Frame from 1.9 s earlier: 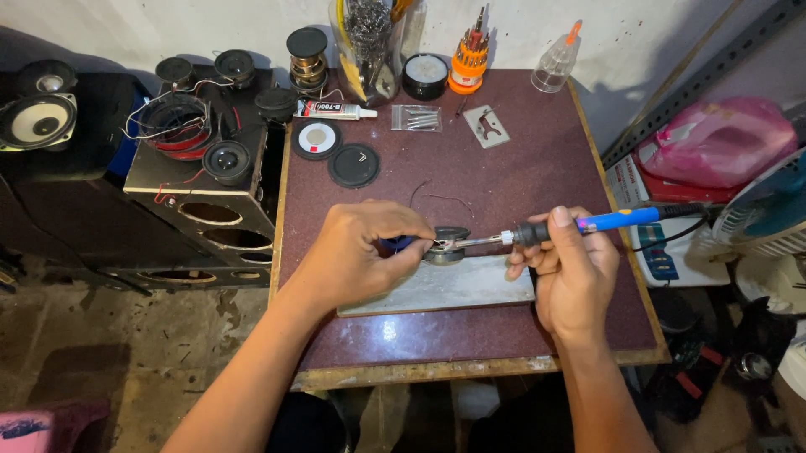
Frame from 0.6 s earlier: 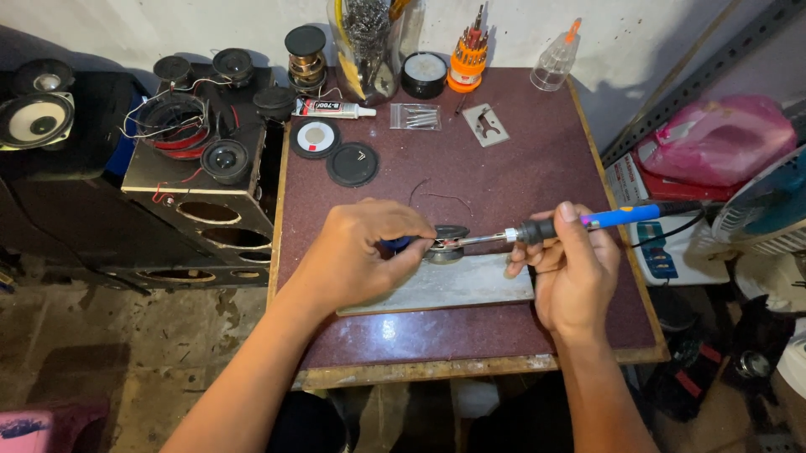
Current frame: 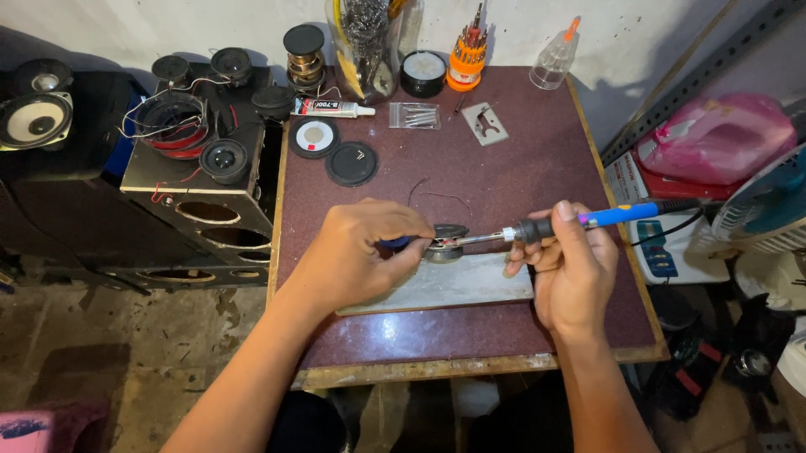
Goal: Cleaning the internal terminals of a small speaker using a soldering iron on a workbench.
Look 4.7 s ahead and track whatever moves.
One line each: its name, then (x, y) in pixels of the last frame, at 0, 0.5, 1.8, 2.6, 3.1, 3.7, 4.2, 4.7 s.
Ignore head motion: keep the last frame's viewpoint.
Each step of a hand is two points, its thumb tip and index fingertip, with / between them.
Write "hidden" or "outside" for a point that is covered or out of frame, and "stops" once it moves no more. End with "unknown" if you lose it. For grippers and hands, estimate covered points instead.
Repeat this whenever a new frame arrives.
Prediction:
blue soldering iron: (567, 224) (564, 223) (565, 223) (563, 223) (563, 222) (568, 222) (571, 223) (594, 217)
left hand: (427, 243)/(437, 234) (425, 243)/(437, 235) (428, 244)/(437, 236) (427, 243)/(438, 236) (428, 245)/(437, 239) (423, 248)/(435, 243) (420, 241)/(427, 231) (383, 207)/(388, 183)
right hand: (562, 207)/(530, 217) (560, 207)/(529, 216) (564, 207)/(531, 217) (560, 206)/(529, 215) (560, 206)/(528, 216) (569, 206)/(538, 216) (575, 205)/(538, 215) (593, 204)/(565, 187)

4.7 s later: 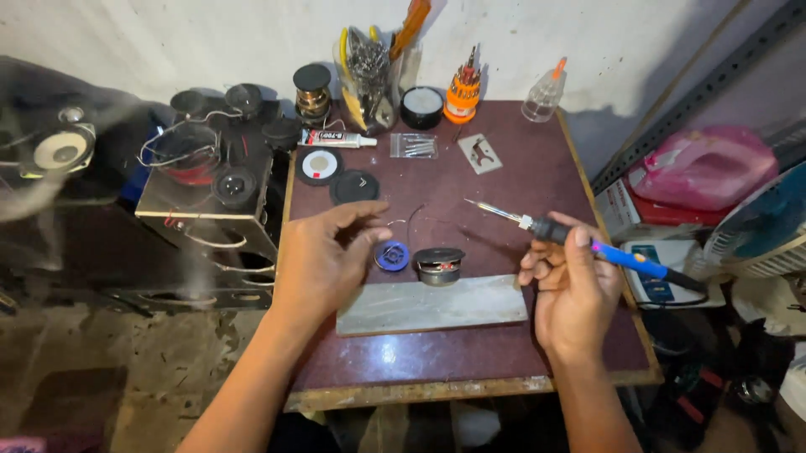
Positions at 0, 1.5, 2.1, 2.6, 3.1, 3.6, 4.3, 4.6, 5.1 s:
blue soldering iron: (582, 243) (559, 245) (555, 257) (541, 261) (536, 262) (536, 264) (541, 264) stops
small black speaker with red terminals: (438, 266) (449, 256) (500, 289) (500, 292) (497, 290) stops
solder wire on blue spool: (392, 255) hidden (410, 250) stops
left hand: (383, 233)/(388, 210) (443, 278)/(453, 246) (494, 319)/(500, 280) (505, 320)/(497, 280) (502, 316)/(499, 289) (499, 317)/(500, 295) (482, 312)/(467, 292) (444, 282)/(444, 282) (410, 245)/(409, 224)
right hand: (580, 231)/(554, 214) (541, 240)/(541, 204) (549, 281)/(521, 221) (535, 266)/(504, 230) (533, 265)/(502, 230) (528, 264)/(501, 232) (531, 270)/(506, 234) (533, 269)/(507, 233) (537, 269)/(512, 231)

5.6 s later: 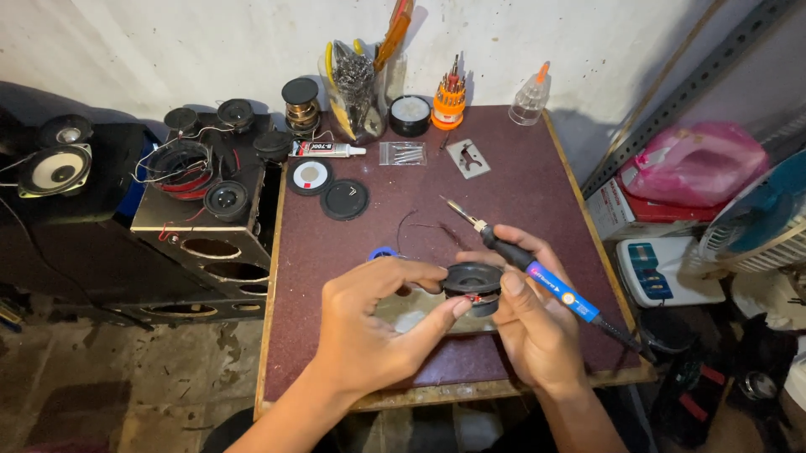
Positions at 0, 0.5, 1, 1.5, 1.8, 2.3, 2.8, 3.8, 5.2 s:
small black speaker with red terminals: (474, 288) (477, 285) (478, 282) (480, 280) (484, 284) (476, 286) (480, 284) (476, 279) (479, 270)
left hand: (466, 303)/(443, 282) (443, 290)/(450, 278) (453, 295)/(452, 270) (457, 299)/(453, 266) (466, 302)/(456, 273) (474, 299)/(445, 279) (456, 296)/(452, 273) (455, 292)/(450, 262) (451, 286)/(450, 257)
right hand: (507, 280)/(500, 235) (515, 280)/(510, 231) (512, 287)/(516, 228) (519, 279)/(513, 230) (526, 270)/(506, 231) (516, 275)/(499, 232) (521, 273)/(502, 231) (512, 278)/(511, 229) (510, 275)/(516, 222)

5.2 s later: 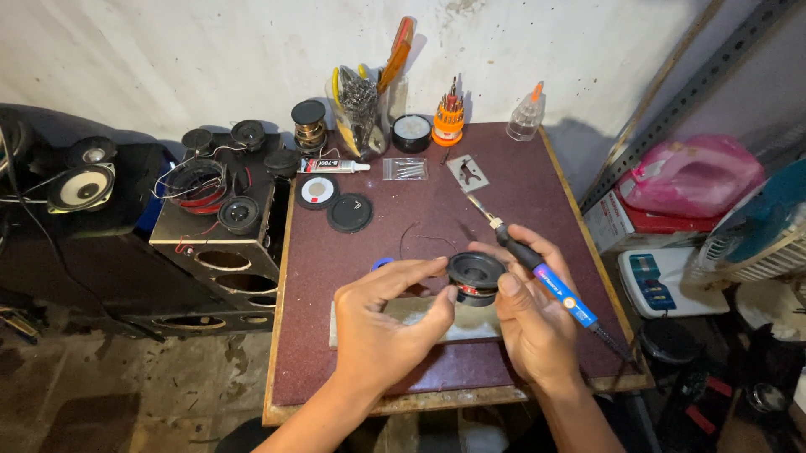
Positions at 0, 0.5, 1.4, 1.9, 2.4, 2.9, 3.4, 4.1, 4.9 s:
left hand: (449, 292)/(448, 264) (454, 291)/(455, 283) (453, 291)/(456, 291) stops
right hand: (505, 281)/(511, 231) (507, 279)/(516, 230) (500, 278)/(506, 231) (505, 277)/(511, 230) (515, 268)/(503, 232) (507, 273)/(502, 231) stops

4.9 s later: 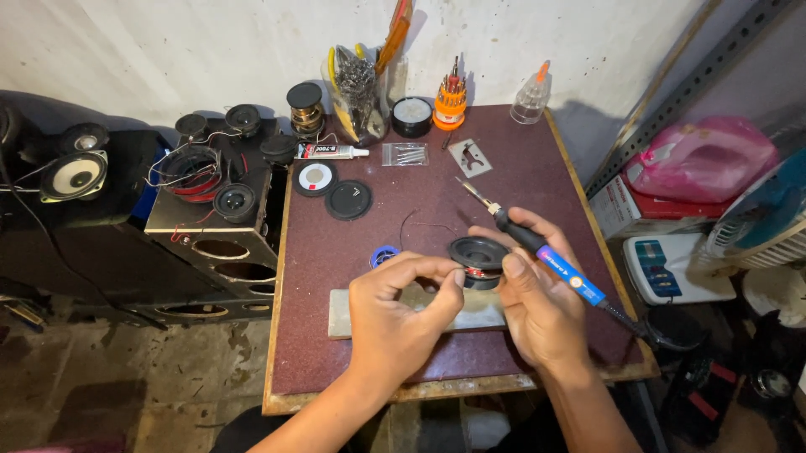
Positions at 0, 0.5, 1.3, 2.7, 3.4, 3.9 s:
left hand: (458, 276)/(462, 277) (458, 277)/(465, 274) (461, 278)/(463, 275) (449, 276)/(456, 273) (438, 287)/(462, 287) (461, 298)/(477, 285)
right hand: (509, 260)/(512, 214) (512, 253)/(503, 218) (515, 254)/(501, 218) (505, 255)/(504, 218) (523, 250)/(500, 218) (532, 248)/(504, 217)

